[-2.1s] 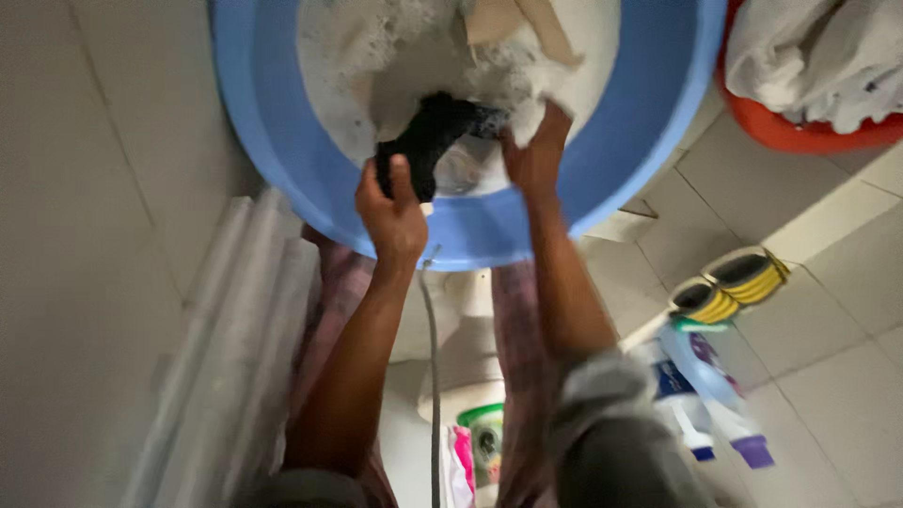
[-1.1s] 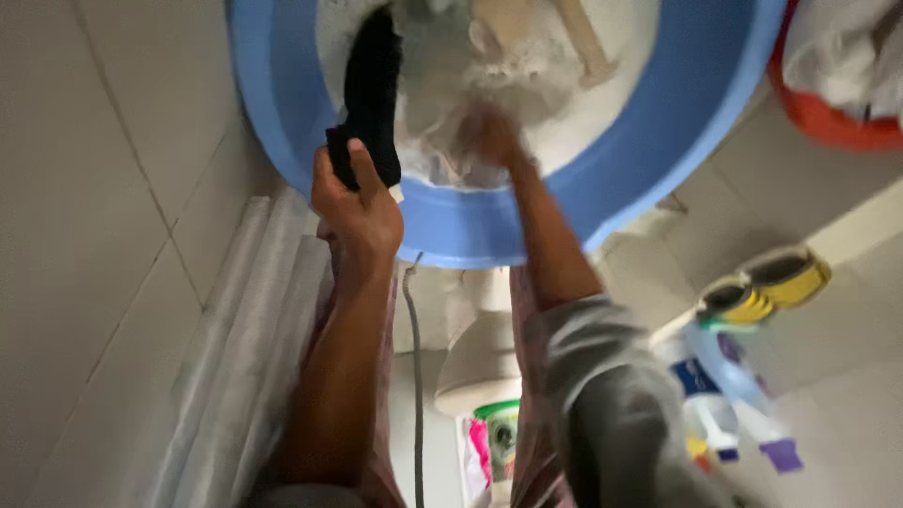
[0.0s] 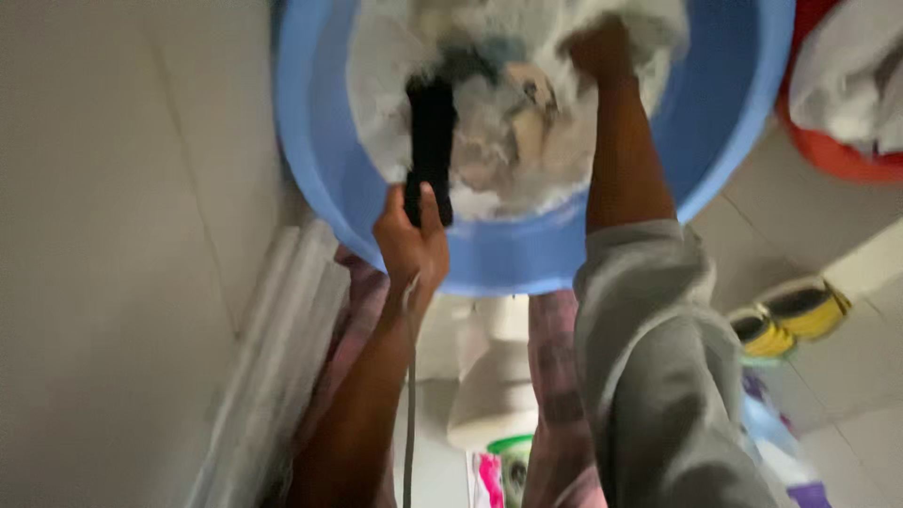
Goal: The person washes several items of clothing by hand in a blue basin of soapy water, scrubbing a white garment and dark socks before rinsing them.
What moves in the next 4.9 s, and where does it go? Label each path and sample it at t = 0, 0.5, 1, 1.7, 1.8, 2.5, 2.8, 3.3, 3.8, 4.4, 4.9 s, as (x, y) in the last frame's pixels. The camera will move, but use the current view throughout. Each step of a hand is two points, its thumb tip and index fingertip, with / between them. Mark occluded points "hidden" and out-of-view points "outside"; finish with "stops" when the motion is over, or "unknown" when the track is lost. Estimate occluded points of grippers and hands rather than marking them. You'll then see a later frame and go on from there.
black sock: (430, 141) (443, 137) (460, 147) (475, 158) (474, 158) (476, 165) (482, 159) (504, 176) (516, 173) (500, 145) (486, 168)
cream white sock: (621, 35) (586, 81) (528, 218) (576, 144) (591, 106) (580, 103) (588, 187) (555, 212) (546, 205) (533, 178) (531, 163)
cream white sock: hidden hidden hidden hidden hidden hidden hidden (491, 247) (458, 172) (476, 141) (477, 143)
left hand: (426, 180)/(420, 193) (445, 184)/(439, 195) (473, 195)/(464, 199) (477, 200)/(473, 207) (480, 200)/(475, 205) (484, 205)/(477, 207) (498, 213)/(495, 207) (519, 259)/(508, 231) (467, 202)/(456, 209) (488, 186)/(487, 185) (490, 185)/(464, 179)
right hand: (567, 33)/(599, 1) (618, 116)/(618, 82) (553, 253)/(535, 224) (612, 196)/(596, 196) (598, 194)/(605, 186) (593, 121)/(598, 130) (593, 219)/(595, 210) (524, 214)/(531, 207) (521, 216)/(535, 198) (492, 215)/(496, 222) (486, 240)/(486, 200)

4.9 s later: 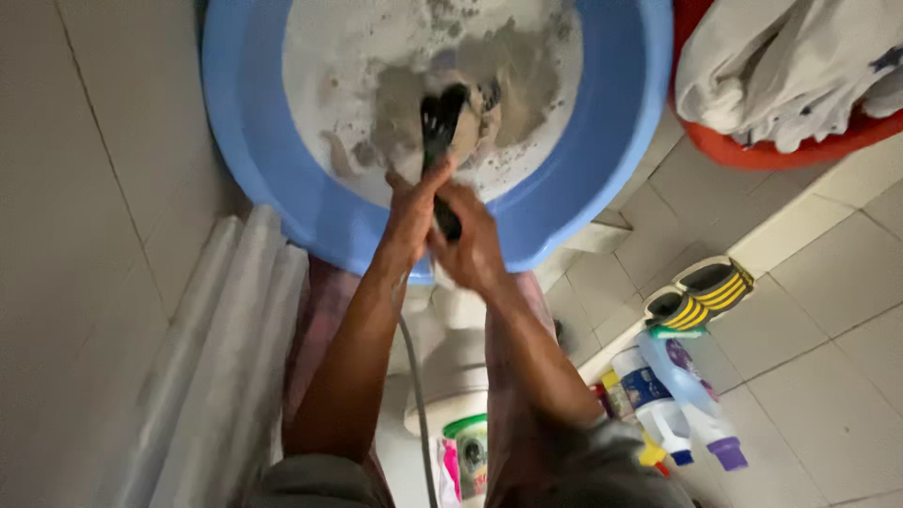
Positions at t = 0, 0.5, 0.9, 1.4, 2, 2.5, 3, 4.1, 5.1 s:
black sock: (439, 148) (434, 162) (459, 166) (451, 172) (398, 167) (471, 26) (534, 140) (485, 103) (464, 143)
cream white sock: (480, 142) (478, 130) (476, 120) (470, 143) (438, 129) (559, 57) (496, 182) hidden hidden
cream white sock: (431, 126) (432, 128) (433, 130) (426, 132) (418, 134) (425, 172) hidden (478, 208) hidden
left hand: (444, 166)/(420, 163) (422, 155)/(433, 175) (459, 180)/(456, 187) (448, 178)/(460, 177) (437, 167)/(441, 187) (444, 172)/(433, 157) (420, 168)/(392, 158) (471, 171)/(475, 173) (439, 139)/(470, 132)
right hand: (440, 215)/(439, 176) (450, 171)/(447, 183) (460, 168)/(467, 145) (452, 166)/(472, 148) (418, 182)/(427, 193) (545, 68)/(552, 38) (451, 169)/(440, 160) (470, 153)/(478, 117) (481, 162)/(459, 135)

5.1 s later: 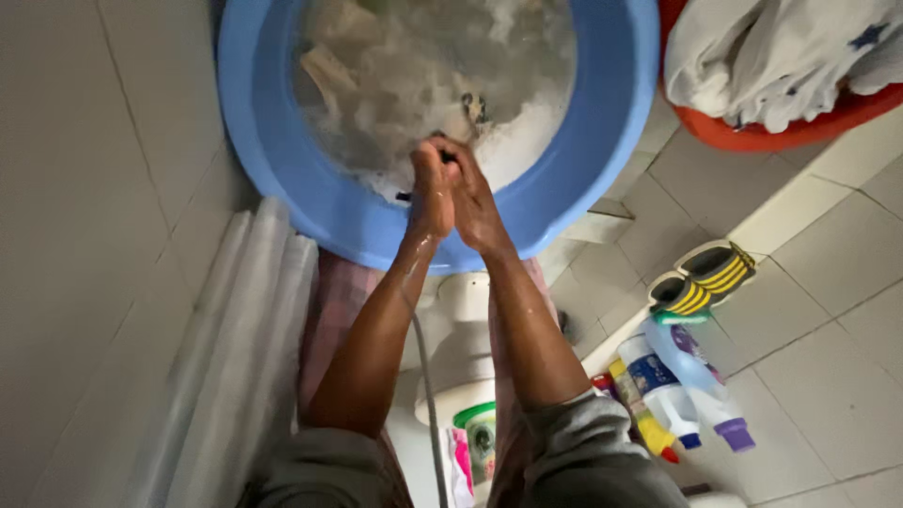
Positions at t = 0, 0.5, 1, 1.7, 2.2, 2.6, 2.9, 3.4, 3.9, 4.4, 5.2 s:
black sock: (443, 152) (443, 157) (443, 133) (434, 176) (440, 171) (451, 217) (488, 163) (499, 170) (454, 142) stops
cream white sock: hidden hidden hidden hidden hidden hidden (481, 166) (466, 196) (468, 171) (484, 148) (475, 195)
cream white sock: hidden hidden (456, 245) hidden hidden hidden (477, 201) (445, 188) (426, 181) (395, 152) (426, 193)
left hand: (419, 151)/(451, 141) (433, 184)/(444, 188) (442, 162)/(450, 179) (415, 140)/(425, 149) (437, 144)/(434, 175) (465, 177)/(461, 200) (479, 222)/(472, 200) (438, 186)/(427, 203) (416, 180)/(418, 193) (393, 173)/(389, 181) (424, 204)/(418, 203)
right hand: (456, 169)/(435, 146) (430, 191)/(432, 210) (439, 164)/(468, 117) (460, 146)/(464, 153) (445, 153)/(455, 114) (480, 157)/(476, 170) (497, 182)/(492, 160) (491, 185)/(501, 166) (481, 162)/(469, 178) (499, 161)/(487, 165) (485, 212)/(479, 214)

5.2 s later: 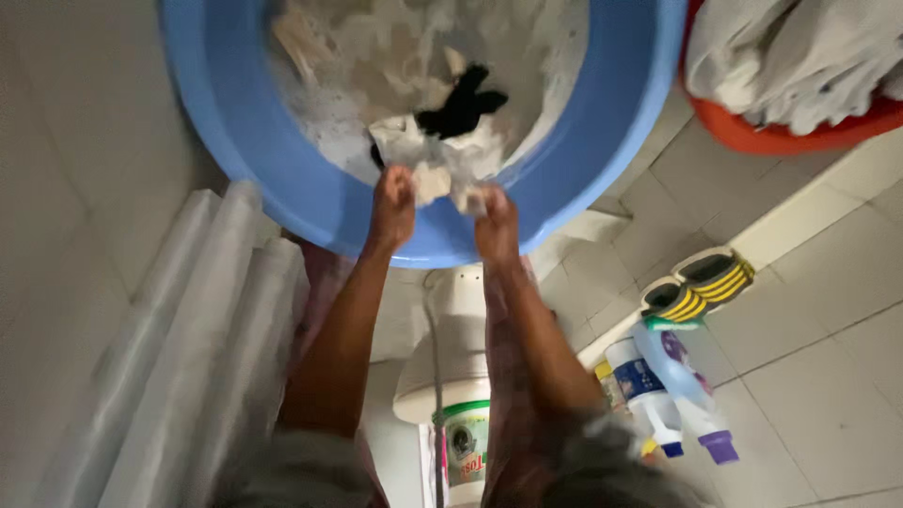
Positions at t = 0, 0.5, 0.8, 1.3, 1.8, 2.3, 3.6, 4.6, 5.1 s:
cream white sock: (473, 176) (469, 184) (461, 184) (464, 196) (481, 149) (462, 138) (474, 138) (431, 128) (460, 180)
cream white sock: (419, 169) (430, 187) (441, 191) (446, 188) (436, 136) (445, 152) (362, 99) (412, 127) (453, 235)
left hand: (416, 181)/(410, 180) (417, 187)/(425, 176) (429, 190)/(430, 185) (441, 182)/(441, 179) (458, 172)/(459, 186) (459, 177)/(464, 195) (369, 158)/(364, 153) (424, 159)/(423, 154) (462, 196)/(452, 179)
right hand: (483, 196)/(475, 197) (474, 194)/(466, 186) (470, 188)/(467, 182) (459, 192)/(451, 177) (447, 167)/(445, 173) (455, 156)/(453, 168) (470, 167)/(474, 171) (404, 181)/(410, 165) (433, 127)/(432, 113)

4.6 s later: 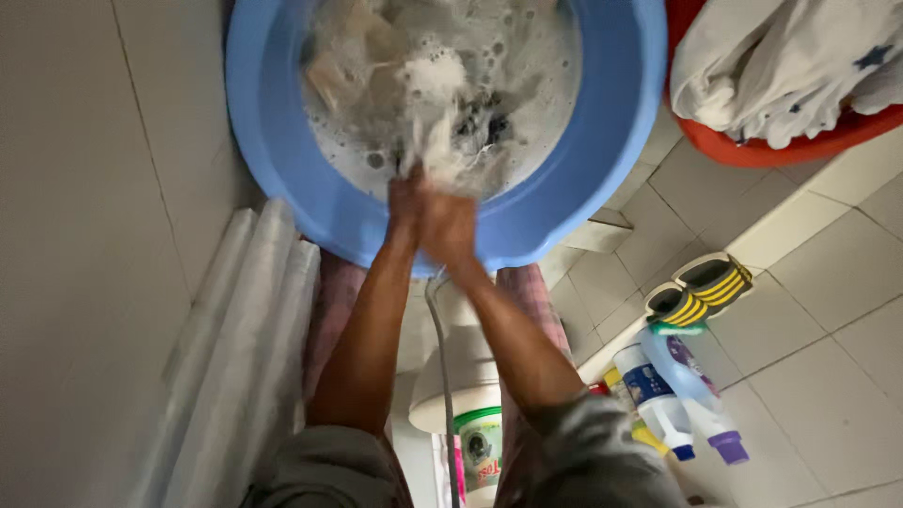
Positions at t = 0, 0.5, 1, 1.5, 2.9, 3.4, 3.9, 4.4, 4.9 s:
cream white sock: (443, 148) (470, 193) (453, 155) (453, 174) (467, 166) (458, 171) (462, 170) (466, 156) (512, 87)
cream white sock: (426, 148) (465, 242) (422, 192) (445, 183) (439, 137) (444, 167) (448, 162) (448, 154) (355, 114)
left hand: (437, 176)/(435, 171) (471, 207)/(462, 192) (440, 162)/(447, 162) (439, 149)/(450, 159) (444, 147)/(445, 165) (446, 150)/(448, 164) (450, 159)/(454, 166) (453, 181)/(445, 183) (362, 159)/(346, 145)
right hand: (421, 196)/(426, 181) (445, 147)/(444, 136) (423, 188)/(423, 189) (442, 191)/(452, 170) (456, 166)/(469, 165) (471, 159)/(463, 168) (416, 195)/(425, 195) (410, 218)/(424, 211) (522, 118)/(529, 114)

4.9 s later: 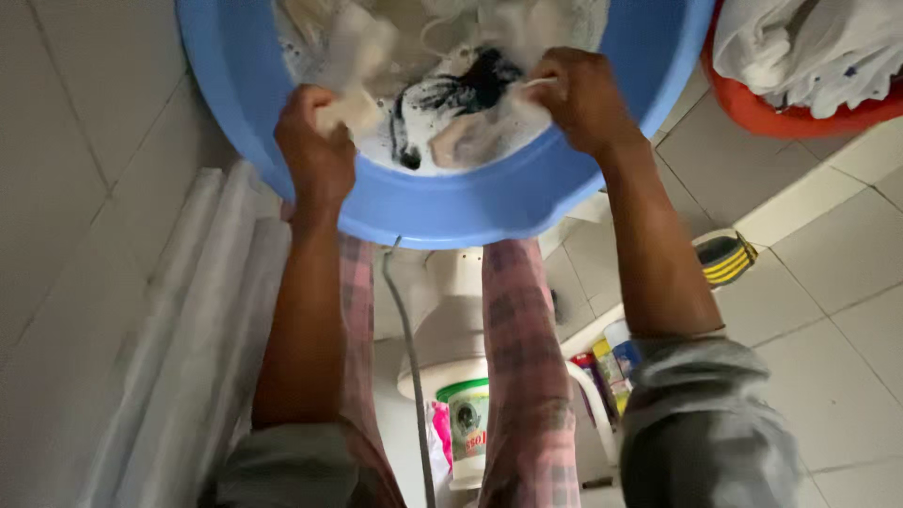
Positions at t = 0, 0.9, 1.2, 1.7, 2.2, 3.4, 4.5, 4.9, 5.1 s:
cream white sock: (525, 56) (473, 154) (458, 135) (458, 116) (471, 114) (464, 184) (503, 135) (500, 152) (518, 168)
cream white sock: (350, 78) (417, 145) (428, 149) (435, 116) (448, 103) (455, 194) (474, 132) (464, 107) (444, 115)
left hand: (357, 129)/(339, 113) (413, 180)/(411, 180) (459, 171)/(469, 165) (474, 152)/(473, 153) (486, 169)/(491, 157) (473, 164)/(467, 175) (468, 141)/(478, 131) (458, 135)/(454, 121) (458, 127)/(446, 125)
right hand: (534, 92)/(542, 88) (473, 178)/(478, 180) (466, 150)/(474, 128) (441, 163)/(442, 156) (433, 181)/(439, 182) (473, 134)/(480, 141) (510, 154)/(505, 136) (510, 169)/(522, 148) (516, 161)/(513, 151)

